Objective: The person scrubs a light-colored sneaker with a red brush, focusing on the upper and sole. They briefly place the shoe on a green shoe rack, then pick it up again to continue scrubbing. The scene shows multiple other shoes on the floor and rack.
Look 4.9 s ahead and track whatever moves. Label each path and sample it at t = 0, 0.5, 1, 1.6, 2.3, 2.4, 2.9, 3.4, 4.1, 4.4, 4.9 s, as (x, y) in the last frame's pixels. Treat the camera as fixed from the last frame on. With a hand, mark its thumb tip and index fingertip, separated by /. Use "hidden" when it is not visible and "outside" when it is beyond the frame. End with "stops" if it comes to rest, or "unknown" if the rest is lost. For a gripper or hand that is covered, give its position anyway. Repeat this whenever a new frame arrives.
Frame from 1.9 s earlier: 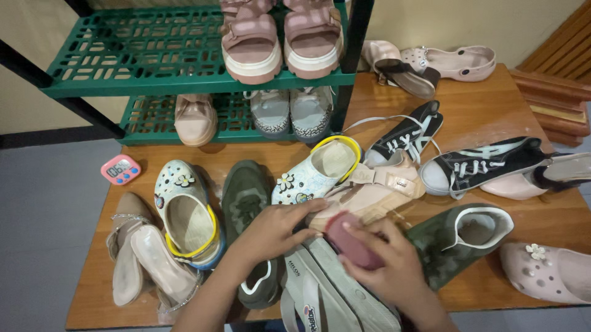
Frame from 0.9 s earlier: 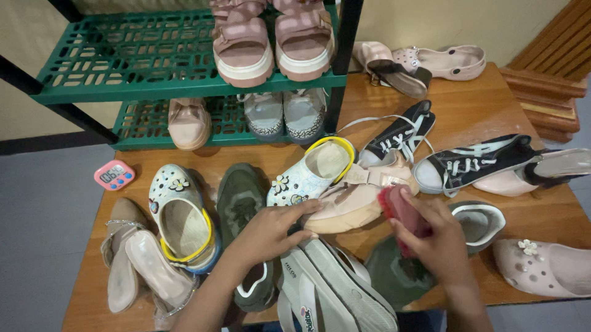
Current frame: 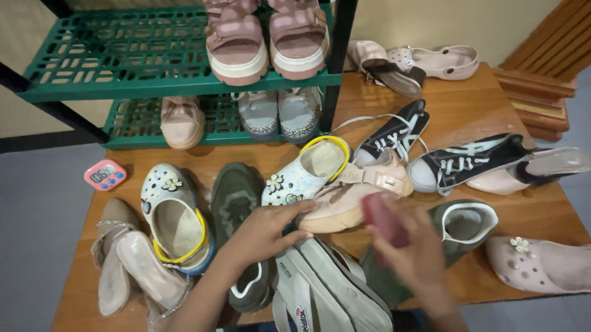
red scrub brush: (385, 219) (384, 214) (357, 235) (383, 220) (396, 214) (382, 220) (411, 208) (393, 214) (390, 209) (405, 215) (388, 213)
right hand: (370, 233)/(385, 197) (370, 231)/(380, 191) (344, 251)/(355, 215) (373, 233)/(388, 197) (382, 226)/(400, 197) (372, 234)/(388, 203) (395, 217)/(418, 191) (386, 225)/(396, 195) (383, 220)/(393, 191) (394, 229)/(406, 199) (376, 228)/(389, 196)

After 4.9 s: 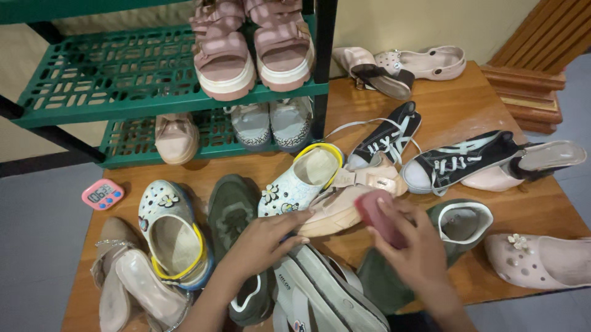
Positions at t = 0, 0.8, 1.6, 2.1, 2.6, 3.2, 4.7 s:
red scrub brush: (382, 218) (402, 222) (394, 220) (406, 216) (406, 215) (410, 206) (380, 215)
right hand: (372, 233)/(383, 201) (394, 235)/(403, 204) (385, 234)/(395, 204) (396, 227)/(408, 199) (396, 226)/(409, 198) (398, 214)/(414, 186) (368, 224)/(380, 193)

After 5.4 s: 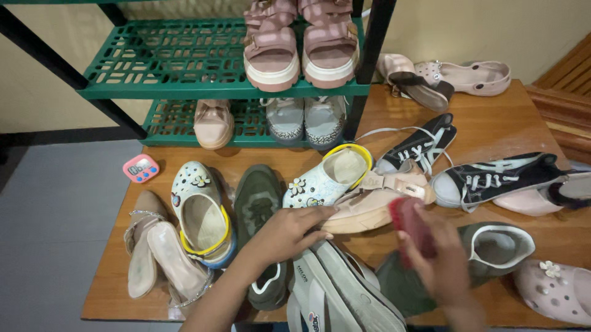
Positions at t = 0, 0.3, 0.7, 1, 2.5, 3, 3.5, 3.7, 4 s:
red scrub brush: (413, 227) (375, 240) (422, 247) (502, 233) (478, 206) (393, 228) (472, 197) (422, 218) (393, 236)
pale pink strap sneaker: (376, 203) (385, 202) (397, 210) (390, 221) (407, 217) (410, 210) (403, 215) (397, 217) (407, 211)
left hand: (329, 239)/(333, 213) (332, 240)/(339, 214) (328, 232)/(350, 219) (343, 247)/(354, 199) (355, 247)/(370, 204) (353, 252)/(367, 203) (352, 256)/(374, 204) (352, 256)/(373, 194) (353, 254)/(365, 184)
right hand: (401, 233)/(418, 204) (367, 259)/(376, 226) (424, 263)/(434, 228) (516, 239)/(530, 217) (466, 215)/(487, 194) (382, 244)/(386, 212) (456, 207)/(471, 185) (416, 231)/(426, 203) (390, 251)/(393, 215)

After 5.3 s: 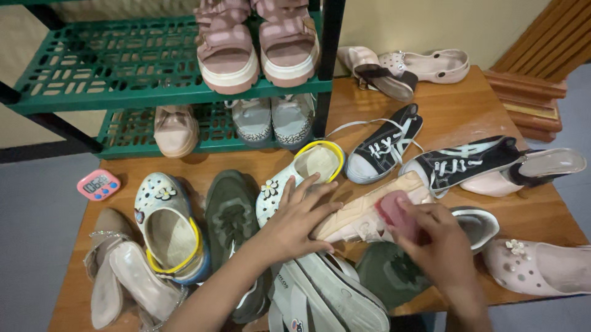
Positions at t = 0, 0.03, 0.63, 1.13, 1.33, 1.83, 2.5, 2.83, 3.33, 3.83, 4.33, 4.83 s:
red scrub brush: (400, 215) (398, 217) (397, 225) (409, 234) (415, 237) (412, 206) (442, 192) (425, 212) (444, 202) (422, 231) (426, 209) (413, 219)
left hand: (328, 255)/(340, 206) (328, 255)/(340, 206) (328, 255)/(340, 205) (328, 255)/(339, 205) (328, 255)/(340, 205) (331, 250)/(343, 209) (332, 245)/(345, 207) (331, 247)/(345, 208) (327, 238)/(341, 204) stops
right hand: (392, 236)/(399, 200) (391, 238)/(397, 202) (390, 242)/(396, 208) (398, 252)/(407, 217) (406, 253)/(414, 222) (405, 222)/(413, 192) (427, 207)/(440, 179) (419, 232)/(422, 203) (430, 215)/(441, 184) (419, 253)/(418, 217) (422, 230)/(424, 197) (407, 241)/(413, 205)

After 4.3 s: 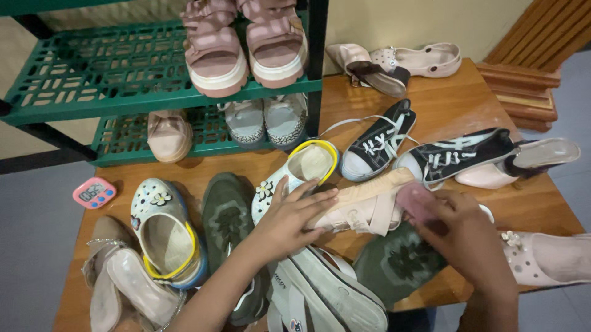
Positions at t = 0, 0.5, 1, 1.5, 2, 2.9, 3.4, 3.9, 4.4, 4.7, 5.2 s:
red scrub brush: (420, 204) (407, 215) (401, 204) (390, 220) (402, 204) (396, 210) (373, 216) (346, 235) (382, 217) (343, 241) (389, 211)
right hand: (417, 225)/(418, 192) (403, 236)/(407, 200) (394, 226)/(402, 189) (387, 239)/(385, 202) (390, 229)/(395, 192) (387, 230)/(392, 193) (371, 234)/(375, 195) (337, 256)/(339, 220) (370, 236)/(375, 200) (334, 259)/(336, 225) (378, 230)/(386, 191)

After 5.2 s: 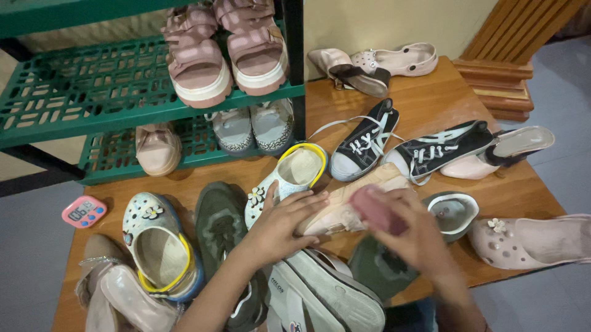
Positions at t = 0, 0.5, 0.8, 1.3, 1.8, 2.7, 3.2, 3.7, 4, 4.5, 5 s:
red scrub brush: (378, 209) (364, 215) (355, 233) (416, 198) (368, 210) (396, 194) (418, 182) (379, 189) (378, 194) (371, 187) (385, 212)
right hand: (368, 228)/(373, 190) (356, 232)/(359, 198) (350, 251)/(350, 216) (415, 195)/(422, 175) (370, 242)/(358, 202) (393, 218)/(395, 194) (410, 200)/(413, 179) (377, 212)/(374, 188) (376, 215)/(373, 193) (368, 209)/(365, 186) (383, 235)/(382, 211)

